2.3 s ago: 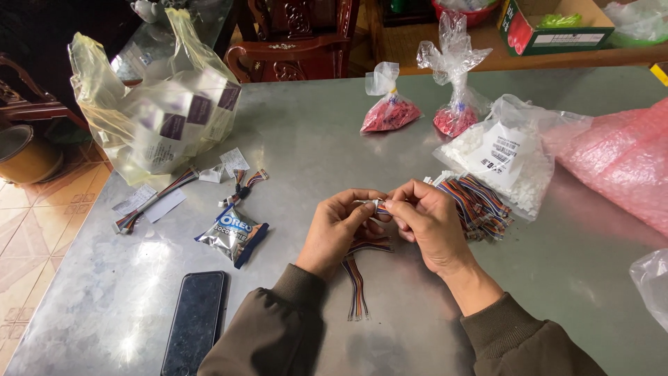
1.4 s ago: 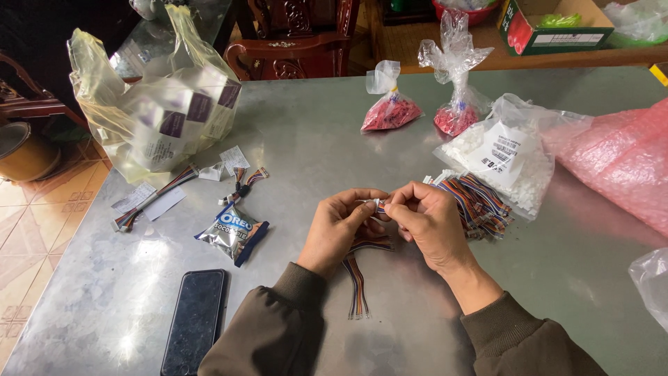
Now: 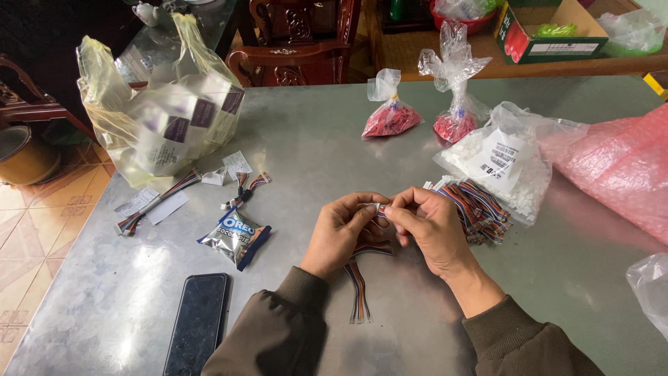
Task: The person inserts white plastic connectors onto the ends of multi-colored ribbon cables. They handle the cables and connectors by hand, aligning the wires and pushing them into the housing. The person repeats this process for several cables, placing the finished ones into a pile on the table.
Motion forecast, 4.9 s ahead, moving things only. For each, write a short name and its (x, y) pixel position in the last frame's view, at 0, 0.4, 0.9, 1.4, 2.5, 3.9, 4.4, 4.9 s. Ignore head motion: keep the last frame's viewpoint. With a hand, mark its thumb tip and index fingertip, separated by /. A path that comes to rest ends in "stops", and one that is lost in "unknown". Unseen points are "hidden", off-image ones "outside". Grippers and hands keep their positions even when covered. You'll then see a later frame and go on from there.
multi-colored ribbon cable: (372, 248) (372, 248) (372, 248) (372, 248) (361, 248) (381, 199) (407, 199) (406, 197)
left hand: (376, 209)/(386, 202) (376, 208)/(386, 199) (375, 208)/(386, 199) (376, 208)/(386, 198) (323, 179)/(331, 176) (373, 203)/(376, 208) (351, 208)/(343, 185) (356, 208)/(354, 203)
right hand: (386, 213)/(393, 218) (386, 213)/(393, 217) (385, 209)/(393, 216) (385, 211)/(391, 213) (372, 251)/(369, 239) (393, 197)/(392, 209) (397, 194)/(396, 194) (392, 203)/(392, 203)

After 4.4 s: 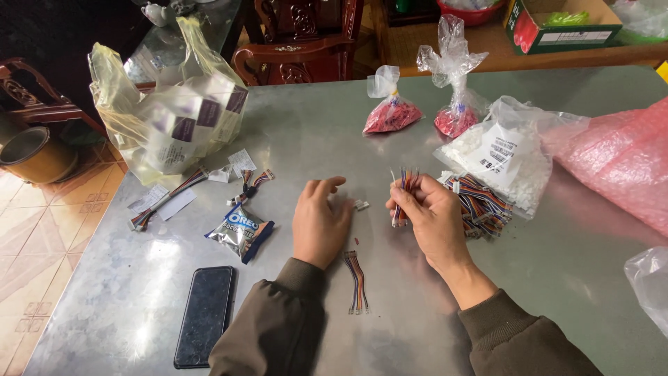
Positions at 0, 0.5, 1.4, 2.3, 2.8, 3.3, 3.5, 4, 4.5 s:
multi-colored ribbon cable: (403, 194) (402, 192) (392, 199) stops
white plastic connector: (357, 203) (361, 200) (369, 194) (373, 197) (373, 198) (377, 201) stops
left hand: (349, 203)/(342, 181) (355, 204)/(353, 199) (367, 197)/(369, 187) (365, 201)/(373, 189) (365, 201)/(373, 189) (376, 200)/(379, 198) (377, 202)/(381, 197) (375, 208)/(381, 192) (374, 207)/(381, 193)
right hand: (393, 190)/(392, 190) (389, 199)/(389, 199) (378, 207)/(381, 206) (377, 209)/(379, 211) (379, 204)/(382, 207) (379, 206)/(385, 203) (382, 204)/(389, 205) (380, 210)/(387, 209) (384, 213)/(389, 212)

